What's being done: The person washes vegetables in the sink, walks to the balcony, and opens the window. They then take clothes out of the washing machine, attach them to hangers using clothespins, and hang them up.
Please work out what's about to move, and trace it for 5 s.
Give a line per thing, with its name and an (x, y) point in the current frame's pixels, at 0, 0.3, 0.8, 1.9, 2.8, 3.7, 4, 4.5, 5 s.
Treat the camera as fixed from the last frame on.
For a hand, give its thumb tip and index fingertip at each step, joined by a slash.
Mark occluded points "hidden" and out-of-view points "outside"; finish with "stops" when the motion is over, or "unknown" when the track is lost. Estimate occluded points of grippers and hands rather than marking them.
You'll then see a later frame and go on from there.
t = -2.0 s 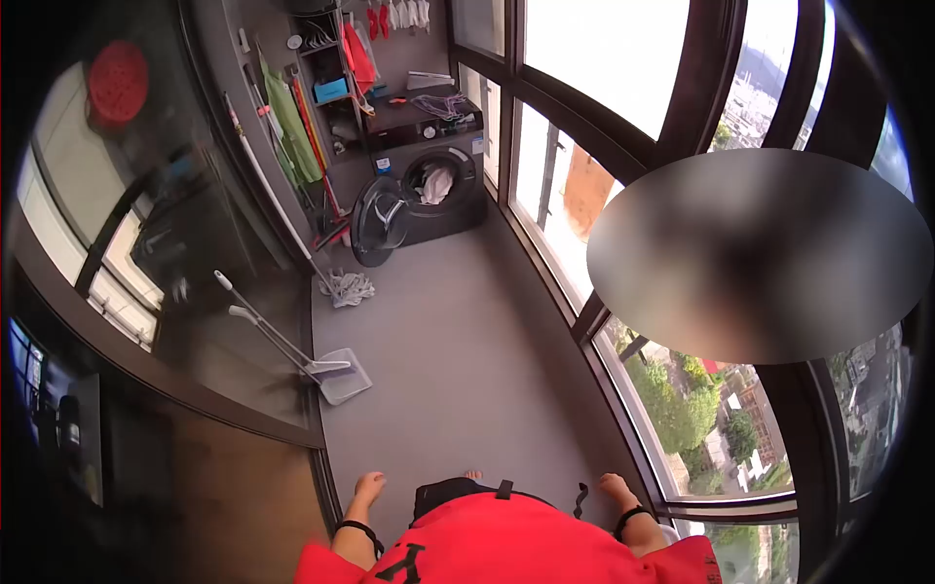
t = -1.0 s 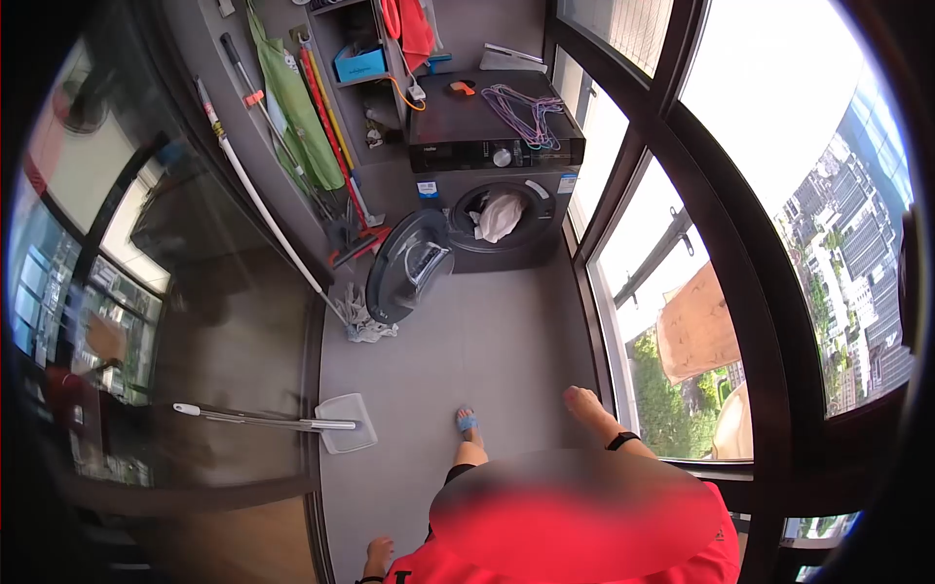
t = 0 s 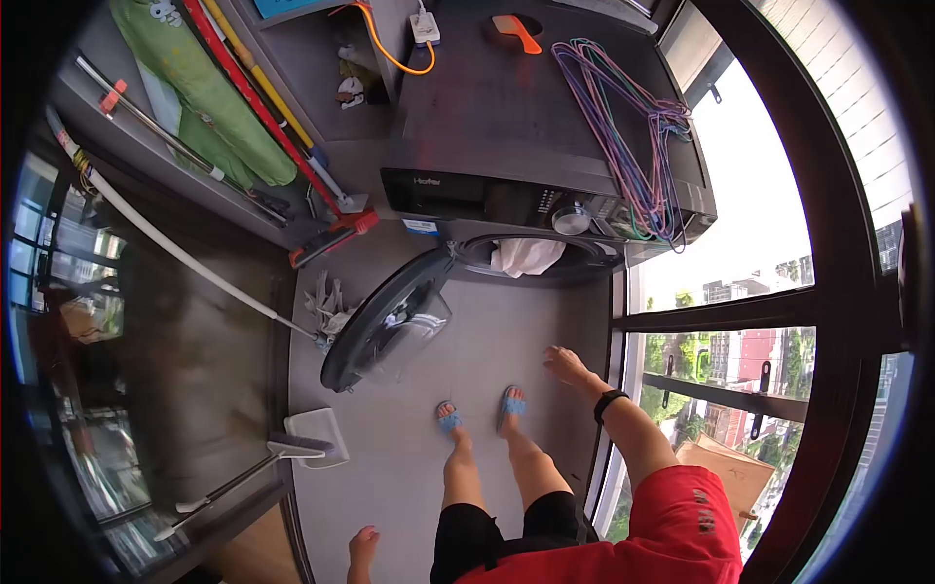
white patterned pajama shirt: hidden hidden (512, 247) (512, 247) (512, 247) (526, 253) (513, 266) (507, 293) (479, 512)
pale pink garment: (529, 257) (529, 257) (536, 255) (552, 279) (545, 273) (556, 274) stops
left hand: (377, 534)/(372, 527) (379, 513)/(374, 508) (388, 512)/(384, 511) (447, 429)/(446, 417) (423, 454)/(420, 446) (435, 455)/(432, 441) (471, 357)/(478, 356) (511, 323)/(508, 312) (471, 581)/(460, 535)
right hand: (546, 362)/(547, 352) (539, 270)/(532, 249) (549, 256)/(546, 246) (556, 288)/(555, 283) (531, 245)/(538, 235) (536, 263)/(531, 258) (541, 301)/(532, 296) (579, 322)/(567, 314) (555, 419)/(531, 357)

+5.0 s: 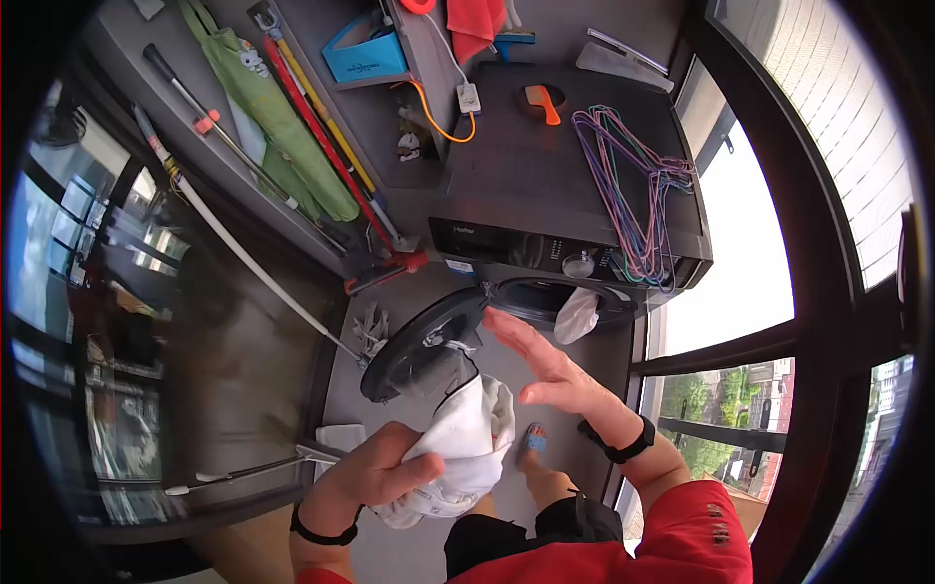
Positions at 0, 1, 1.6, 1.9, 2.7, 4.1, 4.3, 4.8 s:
white patterned pajama shirt: (456, 445) outside (371, 580) (440, 530) (397, 528) (377, 561) (369, 572) outside
purple wire hanger: hidden hidden hidden hidden (663, 198) (731, 149) (685, 166) (496, 349)
left hand: (431, 460)/(437, 448) outside outside outside/(327, 578) outside/(283, 578) outside outside outside
right hand: (508, 375)/(497, 333) outside outside/(413, 561) (469, 514)/(466, 494) (672, 262)/(667, 265) (726, 244)/(717, 240) (710, 260)/(697, 256) (535, 353)/(508, 353)

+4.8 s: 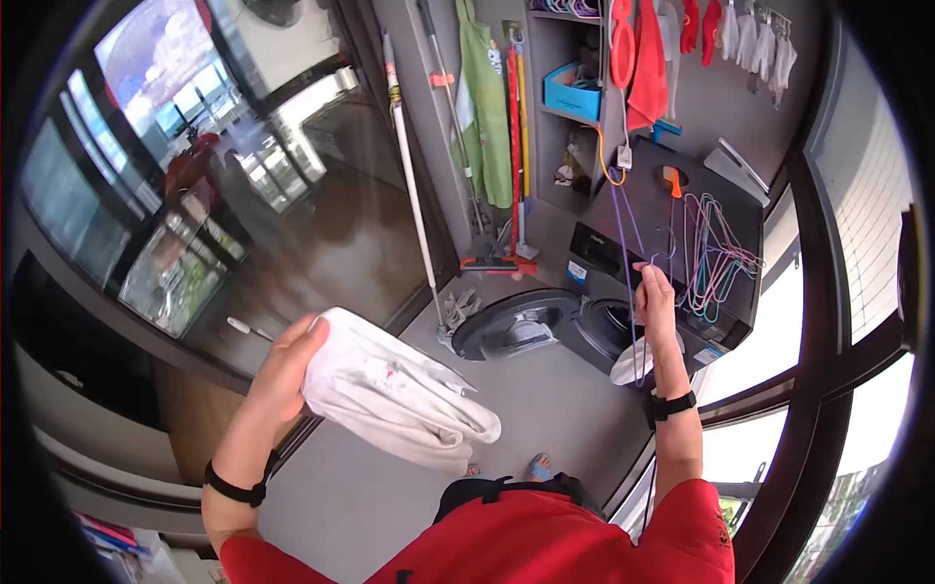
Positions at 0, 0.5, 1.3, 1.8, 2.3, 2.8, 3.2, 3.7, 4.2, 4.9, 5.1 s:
white patterned pajama shirt: (394, 394) (288, 369) (249, 427) (258, 406) (297, 385) (292, 385) (258, 388) (311, 461) (329, 506) outside outside
purple wire hanger: (631, 263) (576, 288) (399, 354) (311, 323) (301, 336) (303, 323) (299, 305) (381, 392) (412, 458) outside outside
left hand: (324, 323)/(344, 323) (228, 309)/(260, 295) (283, 395)/(291, 365) (217, 341)/(221, 310) (210, 352)/(221, 326) (225, 338)/(230, 320) (225, 326)/(225, 310) (310, 403)/(307, 393) (364, 458)/(379, 448) outside (453, 574)/(461, 575)
right hand: (650, 269)/(634, 269) (594, 304)/(584, 297) (323, 367)/(321, 367) (450, 390)/(456, 333) (447, 271)/(439, 271) (420, 274)/(424, 275) (340, 427)/(367, 421) (267, 425)/(309, 420) (291, 489)/(333, 508) unknown

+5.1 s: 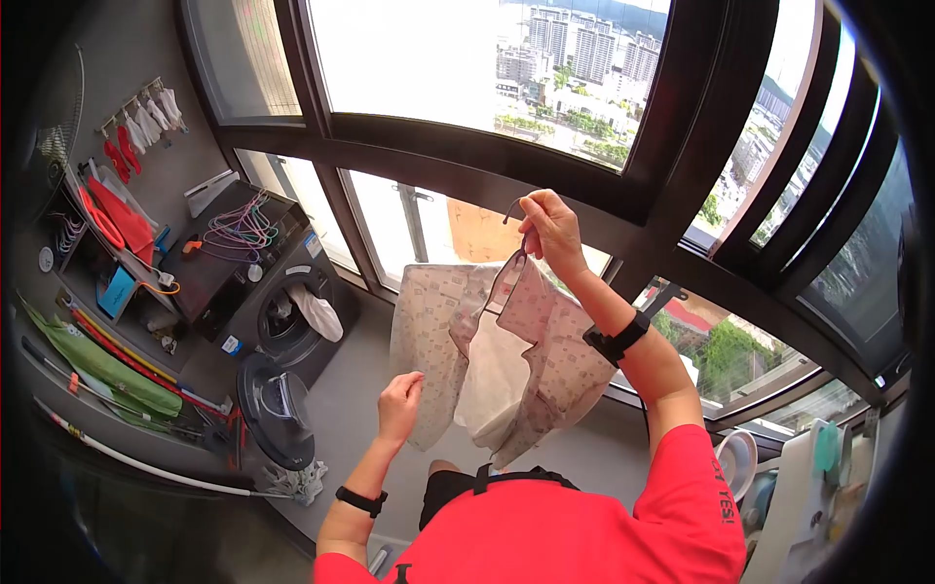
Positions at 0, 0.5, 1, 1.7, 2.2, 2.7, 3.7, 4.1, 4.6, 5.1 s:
white patterned pajama shirt: (497, 350) (534, 297) (532, 304) (525, 311) (533, 313) (529, 322) (529, 315) stops
purple wire hanger: (514, 263) (558, 222) (552, 236) stops
left hand: (417, 381)/(418, 375) (436, 335)/(440, 332) (456, 302)/(460, 298) (484, 279)/(478, 271) (487, 283)/(481, 263) (479, 303)/(486, 301) (487, 326)/(489, 324) stops
right hand: (527, 201)/(523, 208) (565, 172)/(564, 178) (554, 188)/(561, 193) (519, 306)/(525, 316) (532, 324)/(534, 326) (505, 347)/(506, 349) (504, 336)/(505, 338) (494, 334)/(495, 334) stops

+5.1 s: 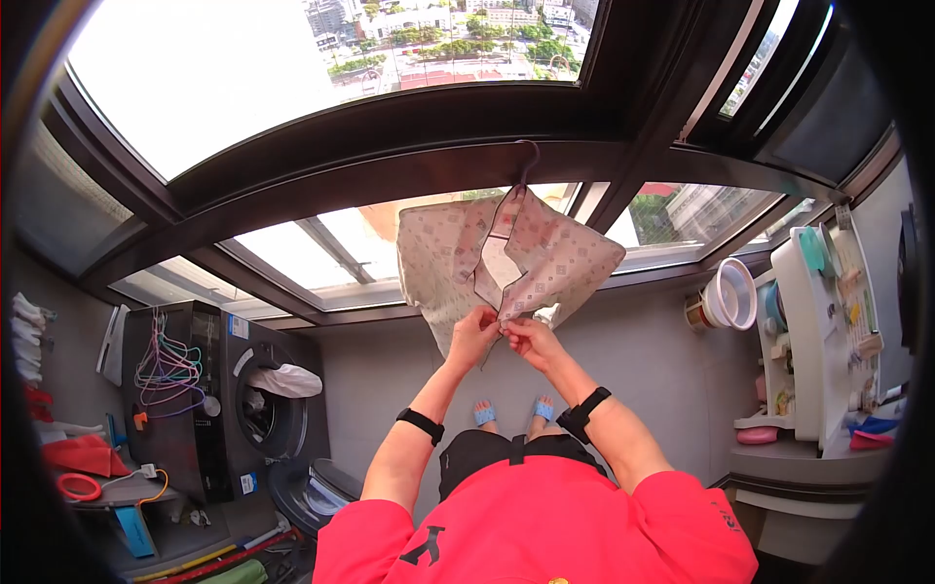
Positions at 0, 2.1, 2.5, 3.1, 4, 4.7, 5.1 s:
white patterned pajama shirt: (504, 267) (480, 235) stops
pale pink garment: (286, 381) (258, 402) (259, 406) (227, 407) (212, 415) (191, 465) (191, 484)
left hand: (497, 325)/(491, 313) (425, 539)/(427, 542) (431, 521)/(434, 523) (357, 492)/(354, 491) (270, 415)/(268, 410) (287, 479)/(293, 478) (201, 490)/(205, 468)
right hand: (510, 322)/(506, 325) (270, 392)/(266, 381) (257, 389)/(257, 386) (266, 397)/(263, 394) (277, 367)/(285, 380) (239, 429)/(236, 433) (196, 444)/(188, 443)

